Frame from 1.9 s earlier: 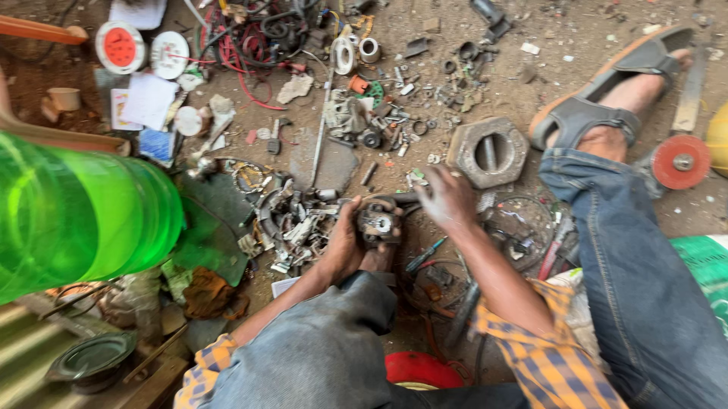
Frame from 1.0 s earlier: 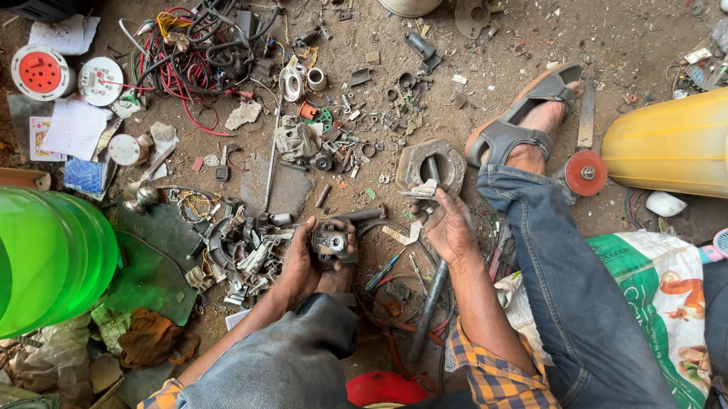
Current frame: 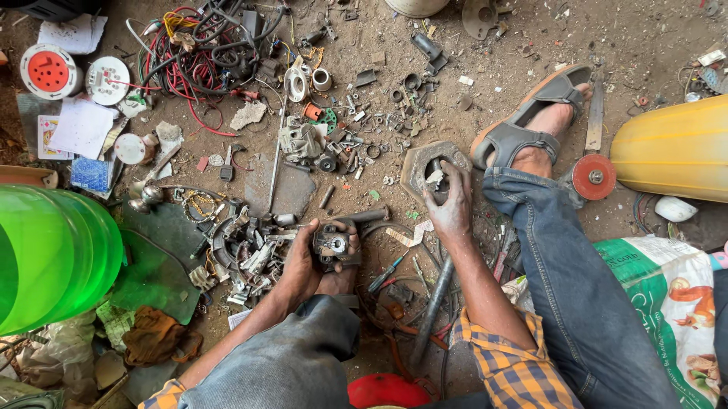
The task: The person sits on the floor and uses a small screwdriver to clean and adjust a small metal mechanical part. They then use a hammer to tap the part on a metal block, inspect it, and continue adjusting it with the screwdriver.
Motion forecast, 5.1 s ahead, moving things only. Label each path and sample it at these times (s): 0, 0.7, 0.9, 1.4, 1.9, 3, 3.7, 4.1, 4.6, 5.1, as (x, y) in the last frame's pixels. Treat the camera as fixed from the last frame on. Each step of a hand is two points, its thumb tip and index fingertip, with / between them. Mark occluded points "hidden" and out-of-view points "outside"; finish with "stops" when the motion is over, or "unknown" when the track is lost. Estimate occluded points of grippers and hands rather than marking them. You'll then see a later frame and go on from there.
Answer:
small dark metal mechanical housing: (333, 244) (339, 242) (334, 242) (338, 242) (338, 243) (377, 259) (490, 323) (563, 402) (584, 360) (571, 346)
hammer with a metal handle: (439, 290) (440, 287) (450, 282) (463, 240) (442, 281) (443, 269) stops
left hand: (313, 220)/(342, 230) (321, 216)/(350, 226) (317, 216)/(345, 224) (322, 216)/(351, 226) (317, 216)/(347, 225) (370, 271)/(393, 234) (476, 359)/(487, 245) outside/(529, 275) outside/(606, 323) outside/(590, 302)
right hand: (427, 192)/(443, 162) (438, 270)/(444, 270) (446, 257)/(444, 259) (462, 221)/(451, 225) (433, 280)/(439, 276) (442, 253)/(450, 245) (527, 357)/(552, 300) outside/(585, 390) (578, 369)/(616, 349) (565, 360)/(599, 342)

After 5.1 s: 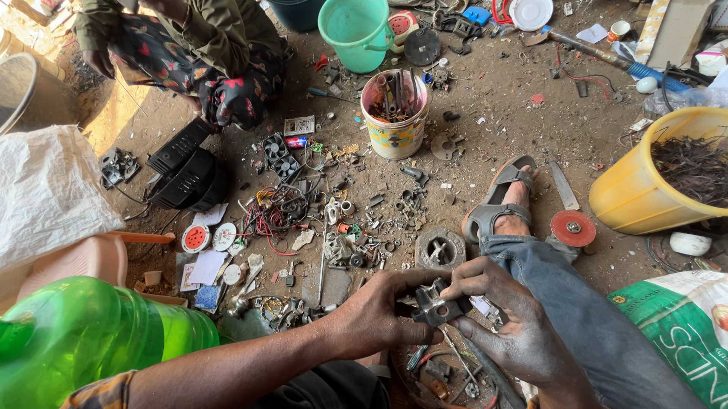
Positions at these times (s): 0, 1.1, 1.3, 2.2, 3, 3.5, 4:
left hand: (438, 343)/(452, 281) (424, 301)/(441, 266) (428, 316)/(442, 261) (433, 327)/(446, 272) (432, 330)/(449, 270) (429, 331)/(445, 269) (434, 331)/(437, 261)
right hand: (453, 327)/(450, 298) (457, 298)/(453, 273) (452, 307)/(451, 273) (452, 318)/(449, 280) (449, 324)/(445, 284) (446, 326)/(442, 285) (457, 302)/(453, 274)

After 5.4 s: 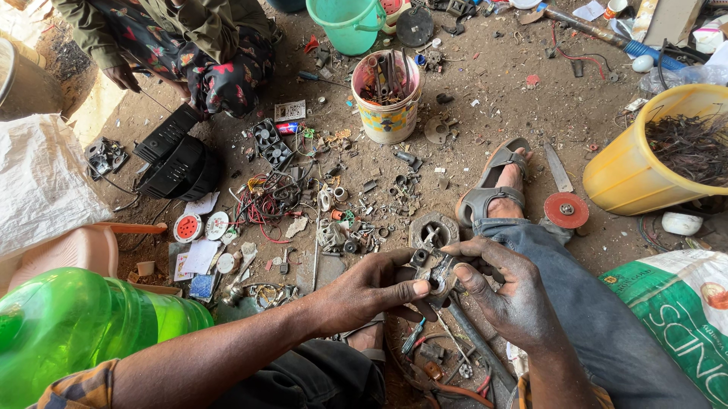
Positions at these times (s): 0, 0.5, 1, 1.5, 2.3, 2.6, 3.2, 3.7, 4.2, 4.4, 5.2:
small dark metal mechanical housing: (435, 275) (431, 283) (435, 269) (432, 266) (434, 269) (429, 269) (398, 261) (372, 283) (359, 355) stops
small teal-handled screwdriver: (414, 335) (414, 335) (414, 335) (414, 335) (414, 335) (414, 335) (414, 335) (418, 320) (421, 305) (418, 338) (398, 363)
left hand: (424, 284)/(438, 265) (421, 311)/(440, 258) (421, 288)/(429, 243) (425, 284)/(420, 241) (432, 296)/(419, 255) (424, 284)/(421, 246) (383, 264)/(410, 230) (351, 285)/(381, 260) (336, 328)/(380, 329) (334, 328)/(371, 323) (326, 337)/(381, 332)
right hand: (455, 270)/(450, 253) (451, 279)/(450, 257) (458, 257)/(446, 247) (452, 258)/(443, 250) (449, 266)/(440, 254) (450, 271)/(442, 256) (421, 338)/(420, 325) (407, 340)/(420, 325) (431, 316)/(419, 293) (431, 362)/(411, 333) (418, 386)/(403, 362)

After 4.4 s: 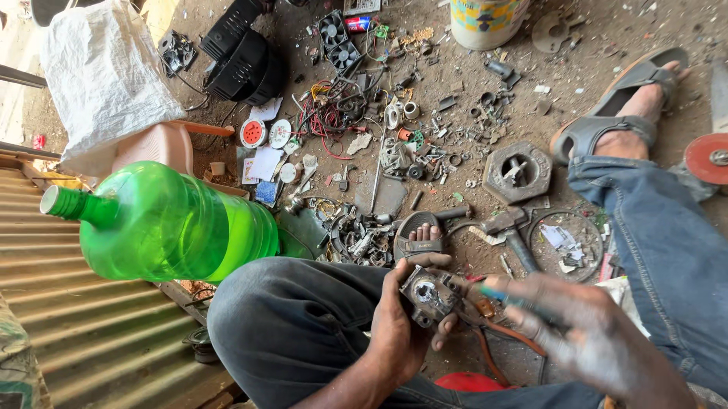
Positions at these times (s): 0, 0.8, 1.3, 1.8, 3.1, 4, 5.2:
small dark metal mechanical housing: (429, 295) (427, 303) (444, 309) (448, 312) (434, 323) (417, 315) (415, 319)
small teal-handled screwdriver: (506, 299) (473, 319) (499, 319) (499, 320) (485, 327) (473, 331) (458, 328)
left hand: (398, 264)/(441, 263) (392, 279)/(455, 278) (476, 323)/(457, 284) (468, 328)/(454, 287) (431, 288)/(440, 299) (393, 276)/(428, 299) (395, 274)/(422, 298)
right hand: (511, 319)/(491, 284) (491, 340)/(476, 313) (533, 348)/(514, 320) (517, 344)/(502, 313) (473, 329)/(474, 321) (467, 337)/(471, 328) (445, 333)/(452, 328)

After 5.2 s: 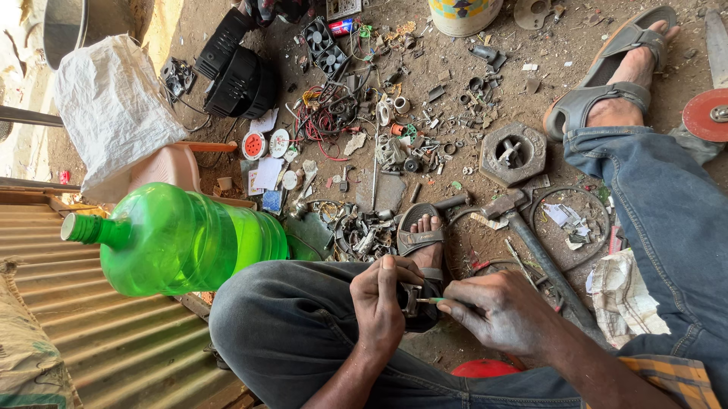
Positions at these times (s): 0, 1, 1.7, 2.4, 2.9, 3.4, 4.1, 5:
small dark metal mechanical housing: (411, 300) (403, 290) (392, 283) (416, 297) (412, 294) (431, 321) (429, 308) (425, 301)
small teal-handled screwdriver: (446, 301) (434, 291) (521, 262) (458, 301) (441, 297) (454, 308) (505, 253) (463, 311)
left hand: (387, 258)/(417, 280) (381, 254)/(407, 271) (367, 249)/(394, 265) (389, 253)/(426, 281) (391, 252)/(418, 277) (418, 267)/(431, 276) (406, 258)/(444, 295) (398, 268)/(432, 285)
right hand: (442, 311)/(449, 307) (431, 303)/(439, 296) (515, 266)/(513, 251) (487, 330)/(453, 298) (455, 319)/(439, 292) (448, 319)/(443, 307) (492, 263)/(487, 230) (497, 351)/(473, 315)

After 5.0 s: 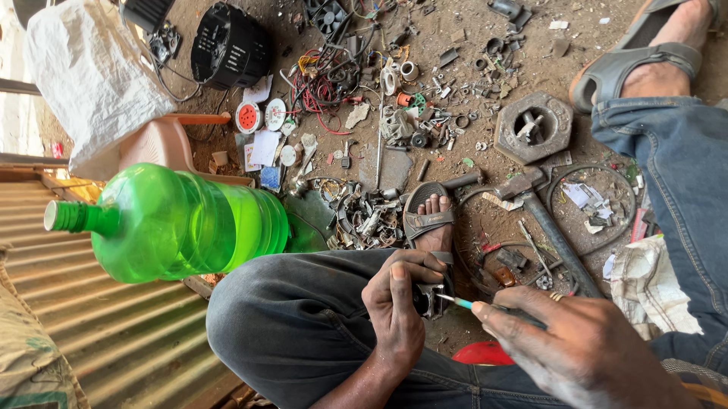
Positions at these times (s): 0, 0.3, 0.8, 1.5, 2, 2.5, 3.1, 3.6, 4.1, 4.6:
small dark metal mechanical housing: (430, 299) (443, 307) (447, 309) (442, 300) (448, 308) (427, 297) (446, 309) (468, 314) (465, 310) (443, 298)
small teal-handled screwdriver: (471, 306) (460, 311) (487, 314) (465, 302) (475, 306) (507, 285) (524, 296) (520, 309) (520, 315) (498, 314)
left hand: (399, 264)/(437, 280) (426, 273)/(449, 289) (436, 255)/(459, 297) (414, 248)/(450, 285) (439, 253)/(459, 296) (399, 237)/(438, 285) (428, 268)/(458, 275) (451, 280)/(478, 257) (436, 270)/(477, 261) (414, 266)/(440, 275)
right hand: (509, 349)/(483, 311) (484, 349)/(470, 318) (494, 329)/(481, 312) (488, 328)/(473, 308) (476, 318)/(488, 310) (501, 305)/(506, 283) (527, 314)/(521, 291) (505, 346)/(493, 290) (498, 335)/(495, 294) (533, 348)/(502, 307)

